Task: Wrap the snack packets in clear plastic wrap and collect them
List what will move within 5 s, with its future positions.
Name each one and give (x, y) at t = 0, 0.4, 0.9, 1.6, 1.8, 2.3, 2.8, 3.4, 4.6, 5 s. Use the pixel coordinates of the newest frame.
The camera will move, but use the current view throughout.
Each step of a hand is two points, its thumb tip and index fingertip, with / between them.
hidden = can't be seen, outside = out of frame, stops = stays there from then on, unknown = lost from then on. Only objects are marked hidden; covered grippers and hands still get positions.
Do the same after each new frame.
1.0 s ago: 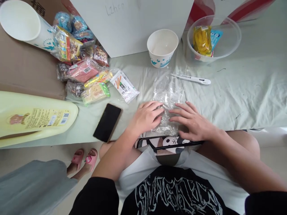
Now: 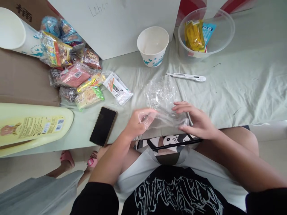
clear plastic wrap sheet: (161, 105) (165, 108) (165, 108) (161, 107) (162, 108) (161, 113) (168, 104) (166, 99) (166, 101) (164, 103)
left hand: (156, 113)/(160, 117) (154, 106)/(155, 107) (151, 108)/(152, 104) (149, 108)/(151, 109) (147, 108)/(148, 107) (153, 106)/(153, 101) (168, 108)/(167, 107) (167, 109)/(158, 92) (161, 109)/(163, 110) (159, 108)/(163, 98)
right hand: (178, 130)/(175, 116) (176, 108)/(176, 108) (167, 127)/(166, 116) (173, 112)/(170, 107) (176, 105)/(179, 95) (169, 115)/(164, 107) (173, 111)/(177, 96) (170, 107)/(172, 93) (168, 107)/(165, 94) (166, 110)/(162, 100)

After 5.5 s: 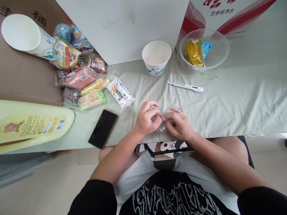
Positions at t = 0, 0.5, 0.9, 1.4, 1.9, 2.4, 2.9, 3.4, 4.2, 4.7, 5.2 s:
clear plastic wrap sheet: (160, 121) (167, 112) (143, 101) (163, 45) hidden hidden hidden hidden hidden hidden hidden
white utility knife: (186, 87) (186, 87) (186, 87) (186, 87) (186, 87) (186, 87) (182, 92) (169, 119) (172, 117) (175, 112) (172, 110)
white snack packets: (120, 93) (120, 93) (120, 93) (120, 93) (120, 93) (121, 88) (138, 103) (163, 106) (162, 104) (157, 107) (156, 104)
clear plastic wrap sheet: (121, 95) (121, 95) (121, 95) (122, 96) (123, 96) (125, 97) (138, 109) (164, 106) (163, 109) (158, 109) (157, 107)
left hand: (158, 115)/(161, 116) (167, 119)/(165, 114) (145, 104)/(141, 106) (156, 54)/(158, 53) unknown
right hand: (167, 121)/(165, 121) (168, 116)/(168, 116) (165, 117)/(164, 118) (162, 119)/(161, 121) (162, 118)/(161, 120) (173, 106)/(170, 107) (183, 96)/(182, 90) (172, 119)/(164, 117) (171, 122)/(167, 121) (165, 117)/(168, 120) (164, 113)/(168, 115)

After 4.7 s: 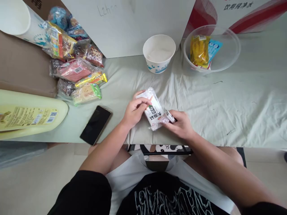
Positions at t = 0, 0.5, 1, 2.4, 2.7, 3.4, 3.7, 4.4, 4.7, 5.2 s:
white utility knife: (170, 116) (167, 113) (169, 110) (162, 107) (160, 113) (190, 95) (192, 100) stops
white snack packets: (152, 108) (151, 106) (154, 104) (153, 105) (130, 91) (160, 108) (160, 111) (158, 109) (155, 106) (153, 103)
clear plastic wrap sheet: (153, 111) (152, 109) (155, 107) (154, 108) (130, 91) (173, 119) (170, 115) (168, 112) (164, 110) (164, 105)
left hand: (148, 103)/(150, 105) (148, 104)/(151, 103) (159, 115)/(156, 105) (153, 113)/(150, 115) (134, 96)/(124, 97) (149, 106)/(148, 93) (130, 99)/(132, 89) (136, 95)/(135, 95) (131, 92)/(132, 93) (129, 93)/(126, 93)
right hand: (159, 121)/(162, 123) (159, 116)/(163, 119) (162, 113)/(166, 116) (162, 112)/(166, 113) (160, 116)/(166, 117) (191, 98)/(191, 97) (184, 112)/(180, 107) (192, 105)/(190, 104) (187, 110)/(189, 111) (201, 101)/(200, 106)

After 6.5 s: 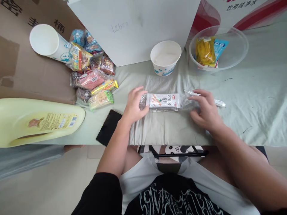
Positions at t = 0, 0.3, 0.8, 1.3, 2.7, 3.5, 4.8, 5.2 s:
white snack packets: (163, 101) (162, 101) (167, 105) (163, 105) (163, 107) (163, 107) (160, 105) (165, 109)
clear plastic wrap sheet: (170, 103) (170, 103) (168, 106) (169, 106) (164, 117) (164, 117) (158, 117) (162, 118)
left hand: (146, 104)/(146, 93) (145, 106)/(150, 95) (151, 103)/(154, 99) (150, 101)/(149, 96) (153, 105)/(152, 98) (155, 115)/(159, 102) (152, 104)/(151, 99) (152, 119)/(161, 108)
right hand: (191, 108)/(188, 100) (188, 104)/(192, 97) (191, 103)/(190, 108) (193, 103)/(197, 93) (181, 110)/(182, 109) (172, 117)/(171, 116) (175, 120)/(175, 123) (175, 112)/(170, 108)

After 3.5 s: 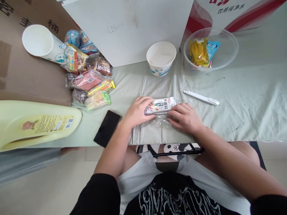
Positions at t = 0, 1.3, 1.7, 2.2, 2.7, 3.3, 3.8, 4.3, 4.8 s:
white snack packets: (160, 106) (157, 105) (162, 108) (161, 105) (160, 105) (162, 108) (164, 108) (165, 109) (166, 114)
clear plastic wrap sheet: (161, 116) (155, 117) (160, 118) (158, 117) (159, 116) (163, 117) (165, 119) (166, 119) (166, 122)
left hand: (153, 114)/(156, 101) (149, 104)/(148, 99) (149, 118)/(158, 107) (146, 104)/(147, 111) (153, 115)/(154, 112) (146, 118)/(148, 120) (146, 118)/(144, 119) (146, 118)/(143, 118) (148, 107)/(143, 110)
right hand: (169, 116)/(168, 115) (172, 119)/(172, 122) (172, 111)/(167, 108) (170, 112)/(166, 107) (170, 112)/(165, 106) (179, 104)/(177, 99) (182, 105)/(178, 106) (183, 104)/(181, 106) (186, 104)/(184, 102)

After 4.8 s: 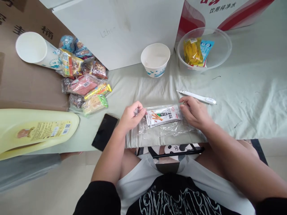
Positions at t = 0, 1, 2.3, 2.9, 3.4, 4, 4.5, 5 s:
white snack packets: (163, 116) (160, 119) hidden (212, 41) stops
clear plastic wrap sheet: (163, 124) (155, 119) (166, 120) (133, 97) (152, 114) (156, 122) (156, 114) (149, 116)
left hand: (145, 110)/(139, 113) (148, 119)/(138, 117) (143, 114)/(142, 110) (145, 111)/(142, 109) (156, 121)/(163, 119) (134, 106)/(135, 102) (136, 98)/(136, 100) (120, 93)/(120, 96)
right hand: (182, 104)/(180, 102) (168, 120)/(160, 117) unknown

